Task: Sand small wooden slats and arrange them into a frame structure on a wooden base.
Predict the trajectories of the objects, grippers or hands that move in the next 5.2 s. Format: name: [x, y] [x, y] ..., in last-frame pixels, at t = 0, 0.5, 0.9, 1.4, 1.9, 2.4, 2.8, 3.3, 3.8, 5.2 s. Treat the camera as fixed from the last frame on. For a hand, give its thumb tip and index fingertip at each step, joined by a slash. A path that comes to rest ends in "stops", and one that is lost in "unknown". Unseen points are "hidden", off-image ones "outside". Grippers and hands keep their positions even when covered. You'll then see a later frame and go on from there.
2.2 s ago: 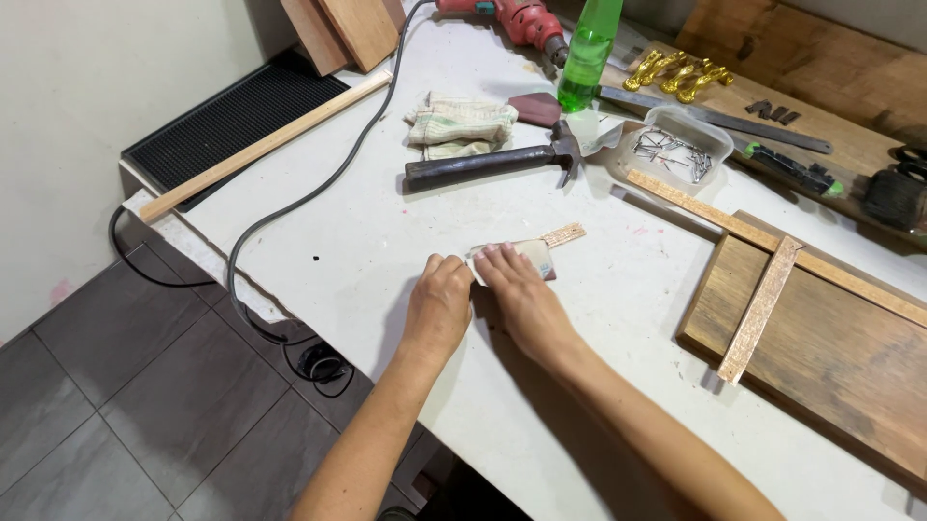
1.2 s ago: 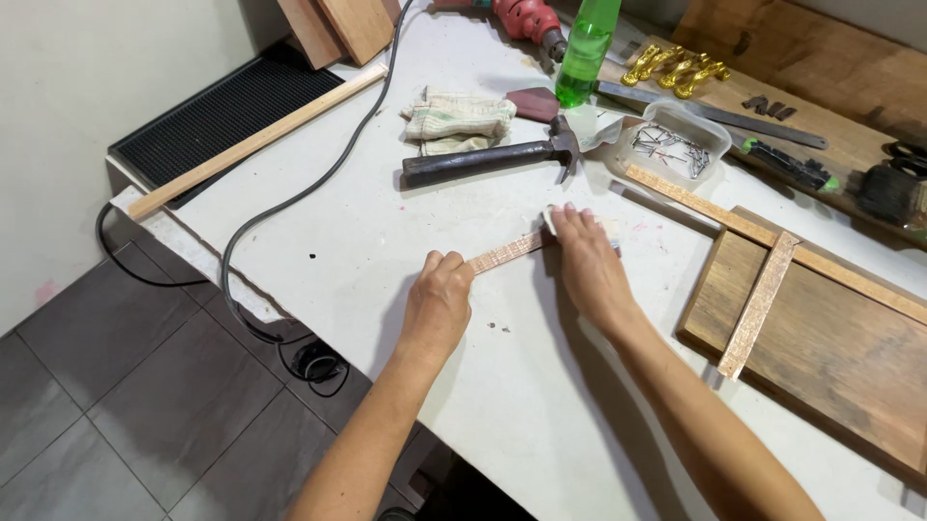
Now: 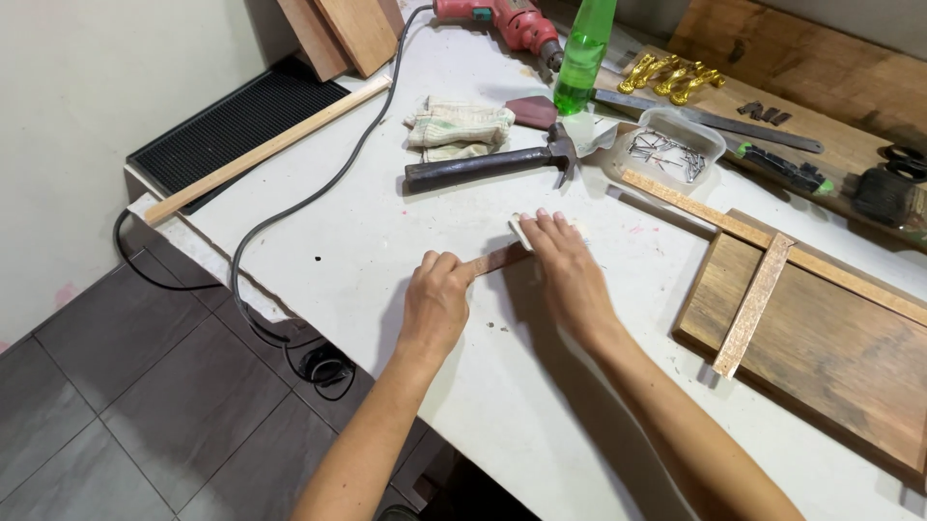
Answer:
folded sandpaper sheet: [539, 233] [594, 230] [554, 240] [521, 253] [514, 255] [476, 248] [468, 252] [471, 250] [528, 247] [765, 309]
short wooden slat: [500, 258] [507, 260] [496, 264] [559, 240] [523, 268] [519, 257] [518, 260] [523, 262] [574, 267] [796, 342]
left hand: [462, 276]/[476, 271] [456, 273]/[466, 279] [456, 271]/[466, 277] [460, 266]/[466, 267] [476, 275]/[481, 267] [469, 273]/[479, 258] [463, 285]/[473, 269] [472, 290]/[475, 252] [529, 288]/[530, 256] [755, 348]/[765, 319]
right hand: [554, 255]/[528, 215] [579, 248]/[556, 218] [550, 268]/[522, 233] [506, 285]/[482, 246] [564, 261]/[550, 218] [550, 256]/[542, 247] [550, 256]/[545, 252] [565, 263]/[561, 257] [605, 290]/[610, 272] [817, 378]/[835, 355]

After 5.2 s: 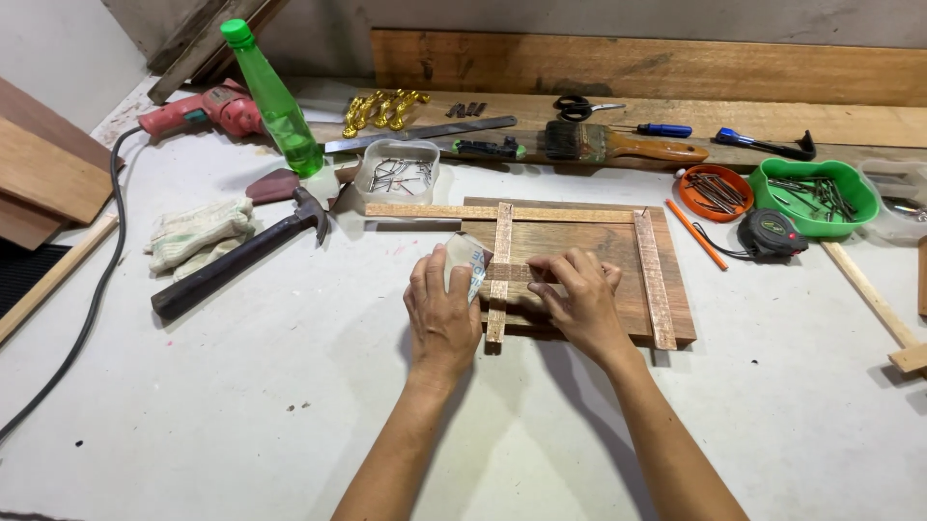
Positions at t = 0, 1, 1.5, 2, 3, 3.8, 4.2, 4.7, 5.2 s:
folded sandpaper sheet: [466, 260] [534, 267] [551, 266] [579, 267] [738, 307] [814, 328] [820, 341] [824, 331] [788, 313]
short wooden slat: [507, 272] [478, 268] [586, 284] [620, 289] [666, 288] [837, 355] [839, 363] [847, 365] [831, 354]
left hand: [479, 293]/[467, 269] [531, 301]/[535, 280] [550, 305]/[549, 281] [573, 297]/[577, 287] [721, 338]/[736, 330] [778, 354]/[802, 340] [796, 362]/[821, 346] [796, 356]/[812, 343] [759, 344]/[775, 331]
right hand: [531, 291]/[534, 268] [562, 295]/[565, 272] [603, 302]/[610, 278] [642, 307]/[648, 283] [752, 338]/[758, 317] [843, 373]/[848, 349] [866, 398]/[866, 366] [870, 419]/[896, 383] [878, 420]/[897, 383]

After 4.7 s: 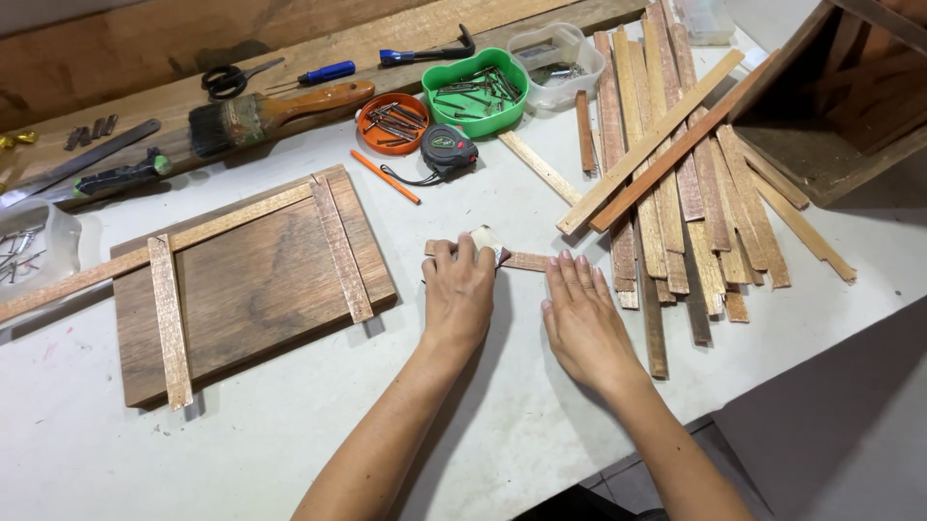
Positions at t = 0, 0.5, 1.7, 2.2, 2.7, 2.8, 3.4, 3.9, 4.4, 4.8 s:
folded sandpaper sheet: [485, 243] [458, 238] [497, 250] [517, 253] [513, 250] [519, 250] [523, 256] [493, 254] [455, 247] [514, 254]
short wooden slat: [520, 260] [506, 258] [523, 264] [463, 257] [459, 258] [464, 254] [459, 252] [521, 269] [500, 261] [459, 252]
left hand: [474, 277]/[481, 259] [447, 278]/[456, 259] [493, 276]/[497, 264] [514, 277]/[513, 264] [504, 272]/[499, 261] [526, 279]/[524, 263] [520, 280]/[528, 266] [486, 275]/[494, 262] [442, 256]/[445, 244] [525, 276]/[526, 262]
right hand: [546, 302]/[558, 258] [552, 299]/[560, 258] [553, 299]/[559, 259] [563, 298]/[558, 258] [564, 292]/[555, 257] [564, 290]/[556, 257] [554, 294]/[556, 263] [558, 295]/[554, 263] [551, 280]/[549, 266] [555, 275]/[546, 266]

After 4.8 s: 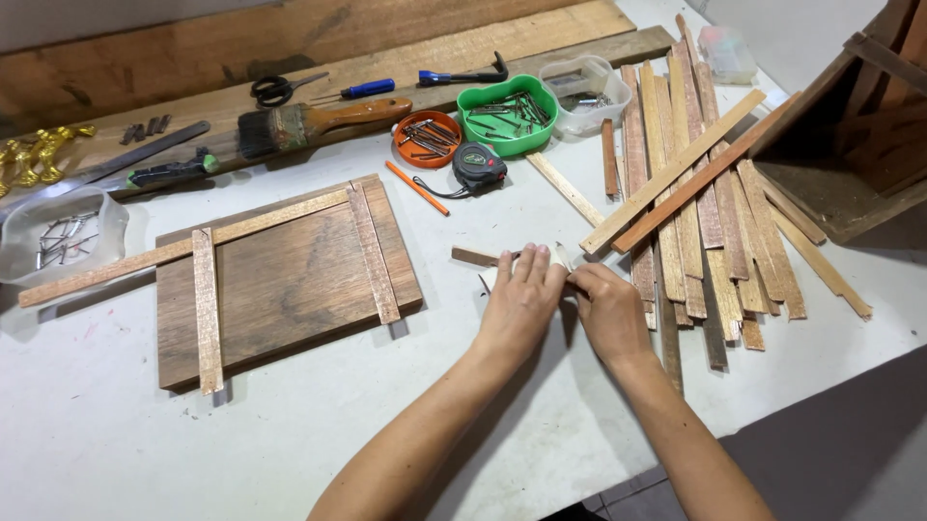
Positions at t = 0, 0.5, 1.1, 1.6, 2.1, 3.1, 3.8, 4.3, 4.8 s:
folded sandpaper sheet: [539, 265] [517, 269] [480, 252] [469, 250] [475, 251] [469, 255] [521, 263] [507, 274] [505, 274]
short wooden slat: [485, 260] [546, 280] [525, 271] [518, 270] [521, 272] [519, 275] [535, 279] [510, 294] [565, 272]
left hand: [549, 286]/[550, 273] [527, 286]/[530, 276] [497, 268]/[501, 253] [495, 261]/[485, 252] [497, 257]/[489, 255] [471, 262]/[478, 256] [514, 287]/[525, 270] [465, 306]/[480, 270] [455, 317]/[475, 265]
right hand: [577, 288]/[568, 278] [568, 284]/[565, 279] [566, 284]/[566, 285] [566, 285]/[568, 286] [570, 288]/[571, 289] [567, 290]/[566, 289] [541, 289]/[535, 241] [531, 288]/[510, 269] [512, 305]/[492, 277]

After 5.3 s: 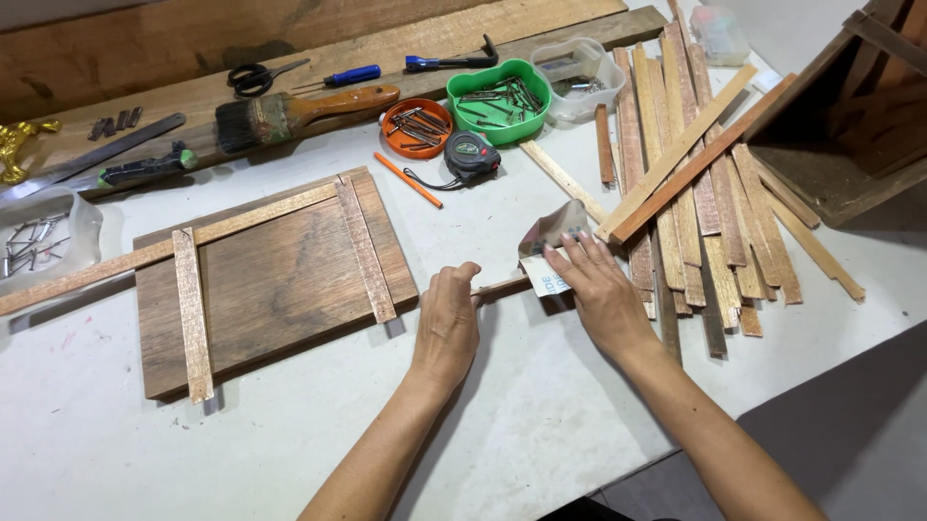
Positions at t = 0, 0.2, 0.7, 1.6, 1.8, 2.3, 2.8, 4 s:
folded sandpaper sheet: [553, 249] [510, 258] [578, 250] [520, 260] [572, 252] [527, 260] [562, 261] [535, 262]
short wooden slat: [504, 287] [573, 260] [513, 281] [576, 260] [509, 288] [580, 281] [508, 283] [464, 278]
left hand: [472, 292]/[478, 266] [461, 294]/[477, 270] [466, 291]/[482, 285] [464, 295]/[476, 294] [468, 292]/[477, 299] [475, 306]/[486, 299] [473, 299]/[489, 274] [529, 297]/[541, 290]
right hand: [580, 273]/[542, 248] [543, 288]/[503, 257] [599, 278]/[561, 251] [551, 301]/[508, 266] [594, 290]/[545, 258] [539, 313]/[504, 271] [575, 298]/[540, 259] [578, 288]/[567, 284]

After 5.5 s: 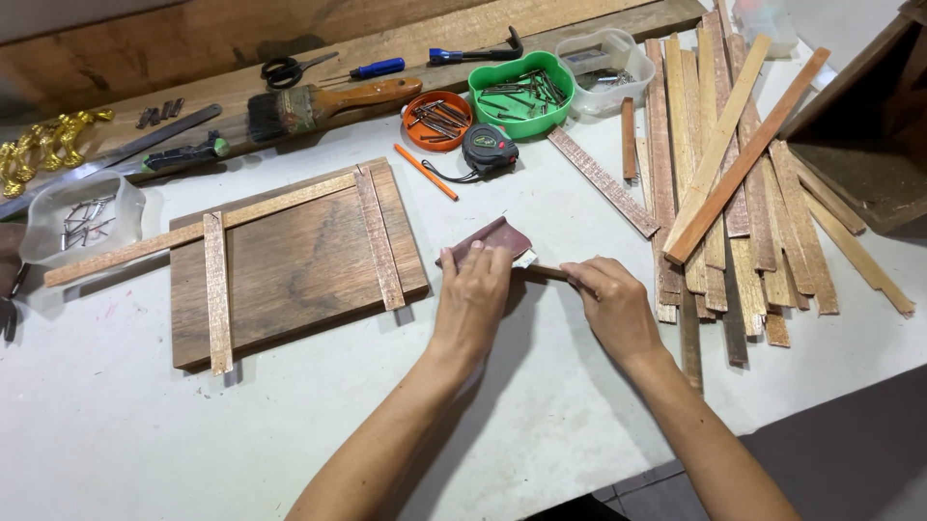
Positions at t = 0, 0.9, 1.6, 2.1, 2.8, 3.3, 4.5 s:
folded sandpaper sheet: [492, 243] [504, 257] [403, 273] [361, 290] [304, 293] [173, 320] [127, 330]
short wooden slat: [539, 272] [447, 254] [333, 273] [272, 287] [209, 319] [262, 293] [205, 308]
left hand: [485, 268]/[497, 261] [505, 293]/[517, 259] [402, 301]/[401, 277] [347, 311]/[346, 299] [303, 322]/[300, 296] [179, 345]/[174, 327] [130, 355]/[137, 346]
right hand: [574, 282]/[565, 266] [555, 272]/[545, 254] [443, 269]/[436, 262] [381, 270]/[368, 255] [334, 290]/[311, 266] [324, 285]/[307, 275] [242, 302]/[238, 301]

